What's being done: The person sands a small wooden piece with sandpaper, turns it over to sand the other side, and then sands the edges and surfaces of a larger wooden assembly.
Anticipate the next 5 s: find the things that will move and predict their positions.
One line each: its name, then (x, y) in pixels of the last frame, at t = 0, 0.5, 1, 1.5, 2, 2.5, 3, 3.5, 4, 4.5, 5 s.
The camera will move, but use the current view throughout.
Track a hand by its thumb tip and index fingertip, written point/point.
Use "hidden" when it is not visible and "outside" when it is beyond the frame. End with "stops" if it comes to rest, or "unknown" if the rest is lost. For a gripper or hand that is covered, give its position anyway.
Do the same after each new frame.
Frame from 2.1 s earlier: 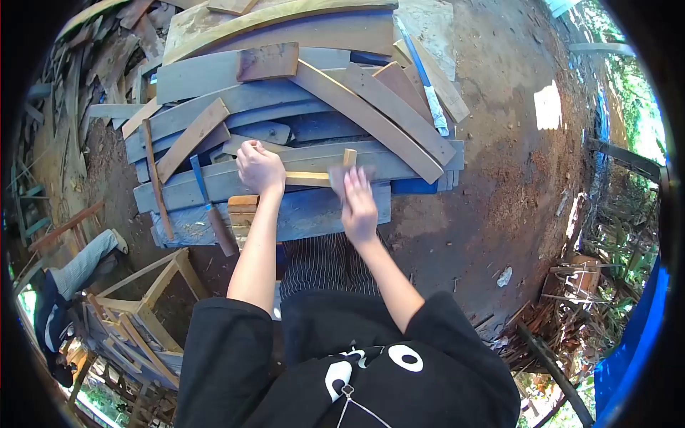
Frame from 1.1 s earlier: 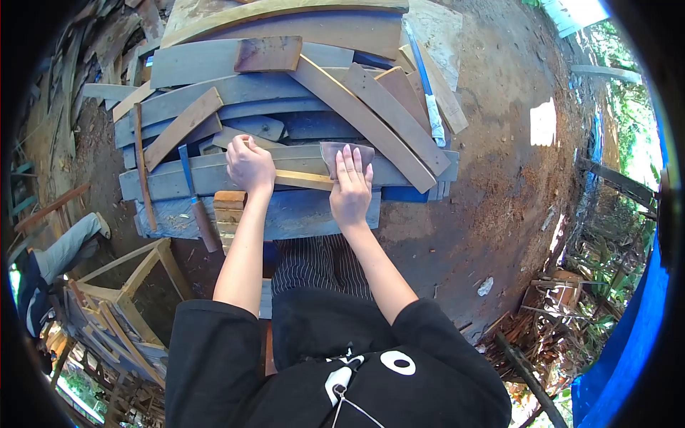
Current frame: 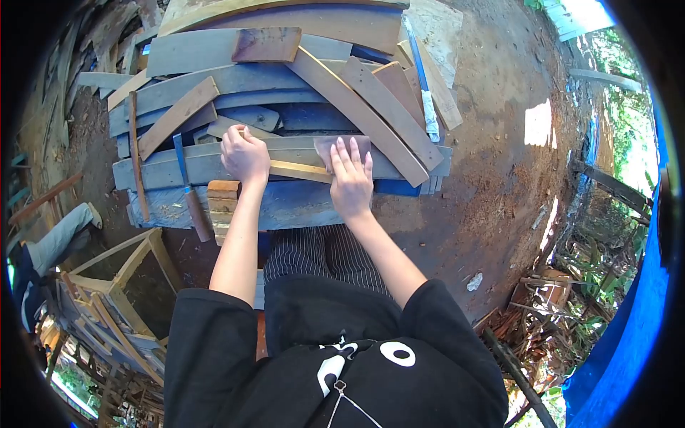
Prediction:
dark sandpaper sheet: (341, 152) (336, 176) (335, 148) (333, 188) (340, 148) (338, 156) (333, 183) (339, 145) (334, 183) (325, 189) (314, 182)
right hand: (339, 169)/(336, 147) (335, 187)/(330, 167) (333, 165)/(331, 144) (330, 197)/(327, 178) (332, 170)/(332, 150) (332, 180)/(332, 159) (328, 193)/(329, 174) (331, 169)/(333, 148) (328, 197)/(327, 175) (317, 203)/(314, 183) (321, 195)/(308, 179)

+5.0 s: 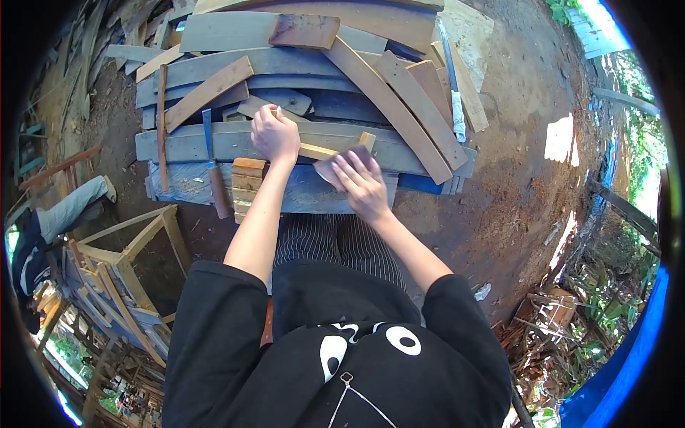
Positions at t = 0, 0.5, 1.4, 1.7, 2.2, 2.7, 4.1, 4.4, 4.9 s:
dark sandpaper sheet: (341, 167) (339, 149) (331, 155) (331, 161) (334, 159) (330, 160) (396, 146) (390, 152) (401, 142)
U-shaped wooden assembly: (315, 152) (308, 151) (310, 150) (304, 150) (303, 149) (303, 149) (325, 156) (322, 164) (312, 150)
left hand: (279, 109)/(274, 108) (278, 109)/(273, 108) (278, 110)/(274, 108) (272, 104)/(275, 107) (272, 102)/(280, 109) (275, 102)/(281, 109) (296, 134)/(261, 144) (298, 143)/(276, 138) (312, 153)/(285, 130)
right hand: (347, 181)/(336, 164) (342, 171)/(335, 151) (336, 173)/(329, 158) (339, 176)/(329, 163) (350, 170)/(331, 161) (343, 172)/(329, 159) (403, 144)/(397, 138) (399, 149)/(394, 143) (412, 141)/(407, 130)

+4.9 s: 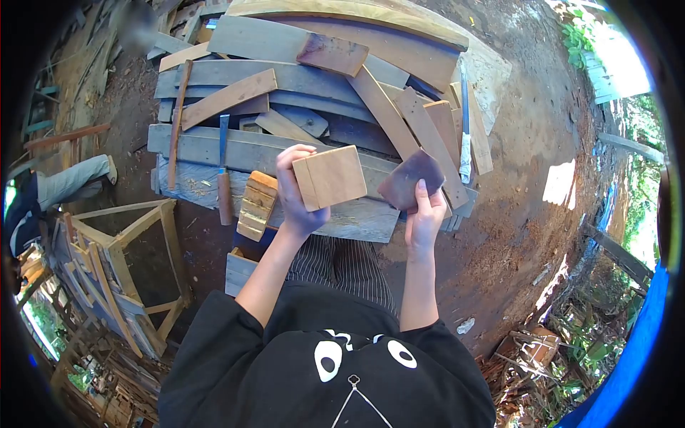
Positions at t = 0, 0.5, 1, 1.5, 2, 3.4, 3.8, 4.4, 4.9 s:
dark sandpaper sheet: (411, 181) (355, 181) (338, 170) (316, 187) (357, 183) (335, 152) (316, 196) (315, 199) (341, 179)
U-shaped wooden assembly: (329, 179) (319, 180) (317, 178) (340, 163) (326, 171) (315, 178) (332, 166) (334, 165) (316, 173)
left hand: (328, 181)/(307, 156) (349, 179)/(312, 170) (331, 175)/(324, 166) (320, 168)/(323, 165) (325, 174)/(313, 164) (330, 168)/(308, 154) (331, 175)/(313, 164) (341, 173)/(324, 164) (349, 183)/(307, 172)
right hand: (422, 181)/(418, 170) (351, 203)/(344, 171) (334, 202)/(321, 171) (324, 214)/(307, 186) (355, 207)/(344, 181) (318, 180)/(316, 148) (326, 218)/(313, 194) (329, 218)/(316, 190) (339, 207)/(327, 178)

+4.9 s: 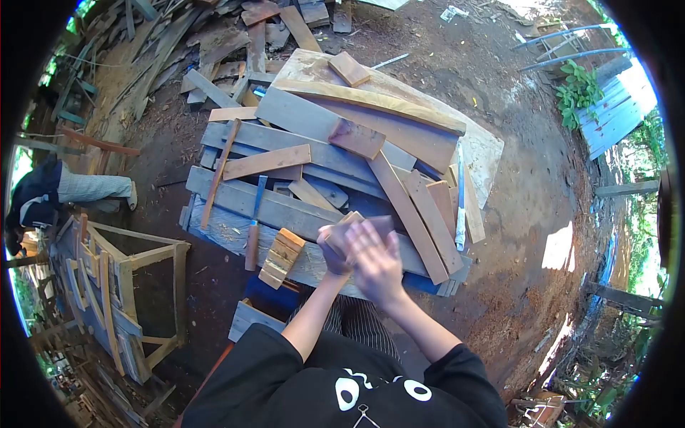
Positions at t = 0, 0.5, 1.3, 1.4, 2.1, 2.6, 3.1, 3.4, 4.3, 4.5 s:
dark sandpaper sheet: (361, 235) (358, 222) (361, 230) (343, 244) (339, 240) (343, 260) (434, 233) (415, 234) (338, 220) (346, 226)
U-shaped wooden assembly: (339, 233) (338, 236) (340, 239) (350, 225) (356, 223) (359, 231) (347, 220) (342, 251) (334, 269) (332, 267)
left hand: (364, 244)/(332, 231) (358, 235)/(340, 229) (358, 238)/(343, 229) (357, 240)/(343, 229) (363, 235)/(346, 226) (363, 237)/(345, 228) (349, 212)/(326, 199) (350, 231)/(347, 222) (337, 246)/(331, 231) (337, 247)/(332, 232)
right hand: (357, 257)/(351, 234) (352, 248)/(344, 223) (357, 254)/(348, 229) (349, 263)/(338, 239) (346, 262)/(336, 239) (346, 277)/(336, 258) (435, 239)/(430, 238) (416, 242)/(415, 236) (335, 237)/(330, 219) (350, 242)/(339, 226)

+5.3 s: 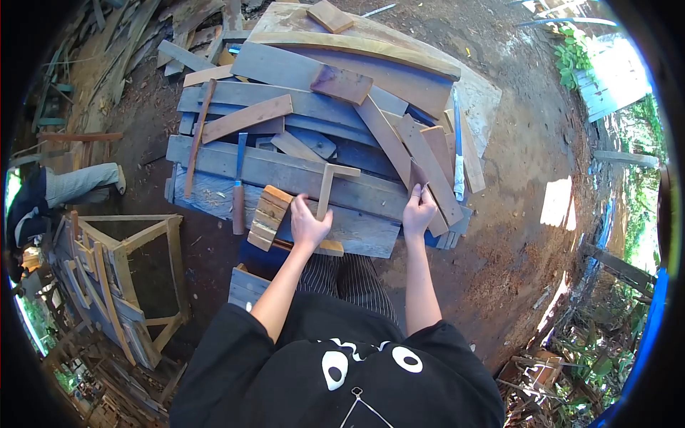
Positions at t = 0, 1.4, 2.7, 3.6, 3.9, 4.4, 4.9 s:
dark sandpaper sheet: (417, 179) (315, 206) (363, 195) (372, 174) stops
U-shaped wooden assembly: (325, 201) (325, 190) (346, 199) stops
stack of small wooden blocks: (269, 217) (269, 217) (269, 217) (263, 207) (249, 204) (217, 158) (216, 168)
chisel with wooden handle: (239, 184) (239, 184) (239, 184) (239, 184) (236, 174) (205, 138) (213, 128)
left hand: (327, 213)/(307, 197) (289, 191)/(297, 190) (327, 172)/(331, 189) (272, 219)/(244, 207) (258, 215)/(232, 204) (228, 171)/(203, 161) (294, 171)/(284, 164)
right hand: (417, 185)/(416, 181) (321, 208)/(312, 191) (365, 204)/(360, 184) (372, 192)/(371, 170) (371, 192)/(370, 171) (371, 194)/(372, 173) (366, 195)/(366, 174)

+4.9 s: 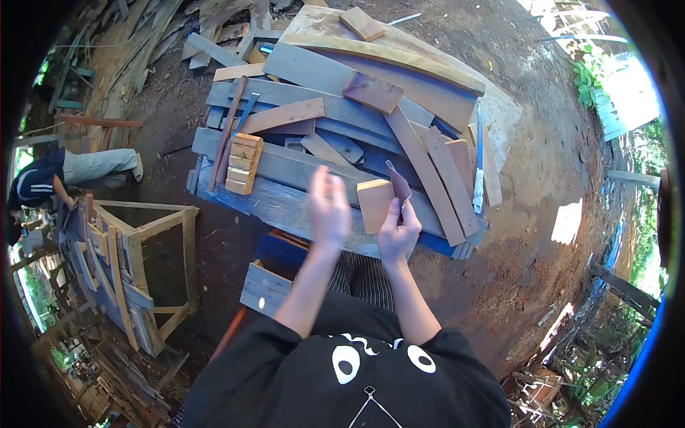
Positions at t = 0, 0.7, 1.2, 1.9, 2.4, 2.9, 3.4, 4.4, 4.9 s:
dark sandpaper sheet: (398, 184) (392, 195) (401, 204) (391, 193) (391, 205) (389, 193) (390, 190) (381, 189) (387, 202)
left hand: (329, 174)/(318, 165) (358, 177)/(356, 195) unknown
right hand: (395, 201)/(397, 181) (388, 212)/(389, 193) (400, 207)/(395, 192) (392, 201)/(388, 196) (385, 213)/(388, 196) (390, 203)/(389, 193) (393, 204)/(391, 193) (381, 203)/(380, 189) (383, 203)/(388, 186)

